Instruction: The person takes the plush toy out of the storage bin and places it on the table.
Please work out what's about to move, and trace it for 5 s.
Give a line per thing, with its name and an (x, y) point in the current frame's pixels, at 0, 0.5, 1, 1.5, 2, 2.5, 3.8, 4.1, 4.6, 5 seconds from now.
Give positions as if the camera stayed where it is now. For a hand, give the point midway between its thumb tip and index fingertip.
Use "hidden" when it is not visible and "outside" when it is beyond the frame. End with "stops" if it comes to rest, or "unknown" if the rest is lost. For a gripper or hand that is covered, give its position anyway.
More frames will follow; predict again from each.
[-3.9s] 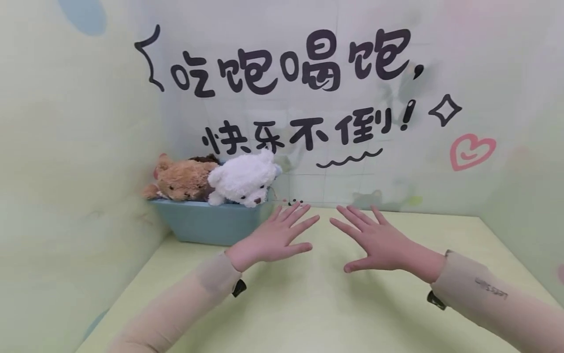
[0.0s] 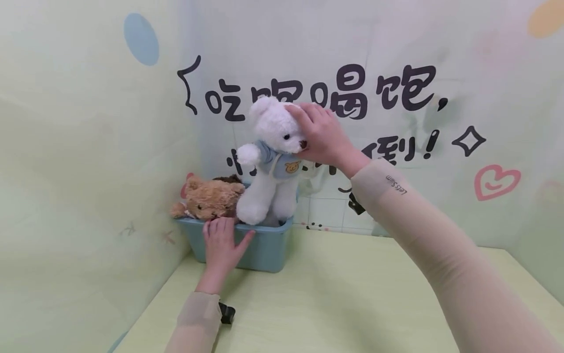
white teddy bear in blue hoodie: (277, 161) (327, 158) (381, 163) (417, 177) (431, 195) (437, 207) (419, 229) (418, 228) (418, 227) (418, 234)
right hand: (281, 132) (323, 127) (379, 131) (413, 144) (424, 166) (430, 182) (412, 215) (407, 211) (409, 211) (405, 202)

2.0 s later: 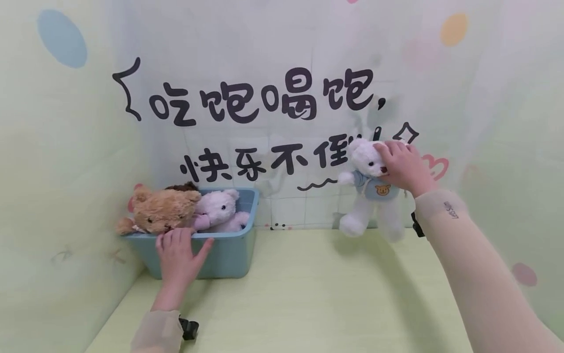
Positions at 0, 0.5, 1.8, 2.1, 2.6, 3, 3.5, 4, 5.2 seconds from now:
white teddy bear in blue hoodie: (375, 187) (382, 197) (369, 219) (368, 218) (367, 218) (367, 224) stops
right hand: (369, 161) (376, 176) (364, 207) (359, 204) (361, 203) (357, 195) (309, 183) (259, 181) (159, 218)

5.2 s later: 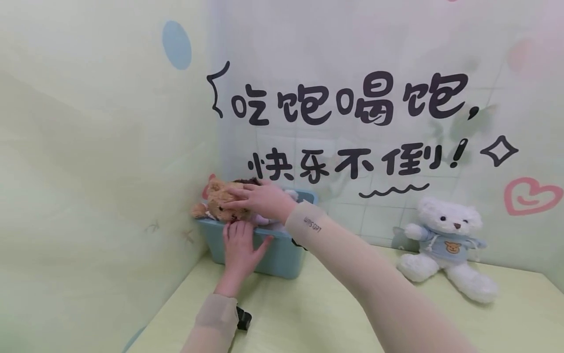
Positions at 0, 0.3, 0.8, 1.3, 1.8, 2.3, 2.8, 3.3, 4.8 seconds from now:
tan teddy bear in pink hoodie: (226, 203) (231, 202) (230, 202) (232, 201) (231, 202) (246, 193) (285, 180) (279, 190) (343, 150)
right hand: (231, 207) (237, 207) (230, 202) (234, 192) (236, 194) (254, 172) (290, 158) (275, 168) (335, 119)

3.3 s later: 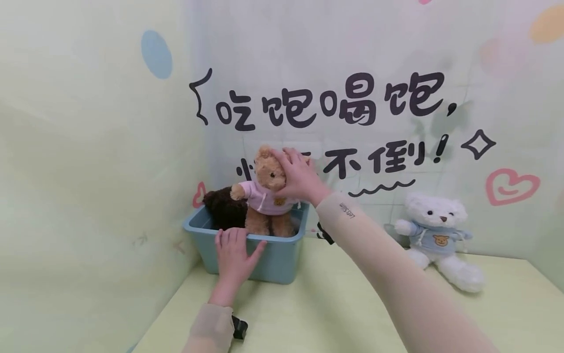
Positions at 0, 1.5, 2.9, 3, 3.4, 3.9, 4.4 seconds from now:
tan teddy bear in pink hoodie: (269, 194) (332, 153) (356, 195) (356, 200) (352, 216) (349, 231) (349, 233)
right hand: (262, 172) (318, 121) (340, 165) (339, 170) (337, 188) (335, 207) (334, 214)

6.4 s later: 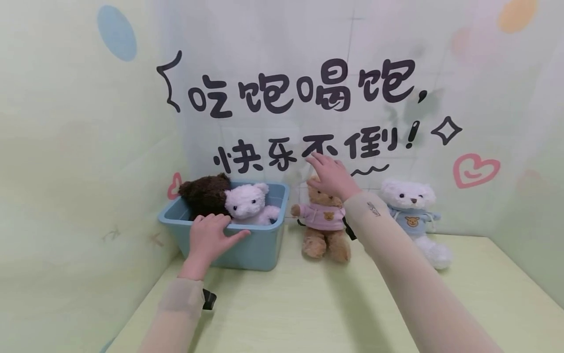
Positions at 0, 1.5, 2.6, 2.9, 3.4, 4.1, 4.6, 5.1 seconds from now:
pale pink teddy bear: (250, 206) (250, 206) (250, 206) (233, 222) (234, 223) (233, 214) (227, 211) (219, 210)
blue plastic storage bin: (227, 237) (220, 257) stops
left hand: (229, 235) (222, 257) stops
right hand: (299, 170) (234, 175) (214, 210) (216, 216) (220, 221) (216, 197) (215, 190) (215, 186)

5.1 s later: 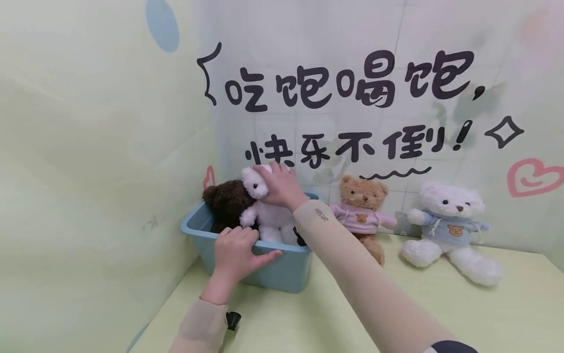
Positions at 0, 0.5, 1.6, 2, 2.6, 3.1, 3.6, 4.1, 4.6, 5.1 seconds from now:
pale pink teddy bear: (269, 209) (275, 185) (352, 147) (401, 162) (459, 181) (498, 208) (495, 237) (501, 266) (488, 291) (491, 297)
right hand: (248, 181) (255, 149) (333, 105) (377, 116) (436, 133) (471, 155) (470, 192) (473, 218) (452, 248) (450, 245)

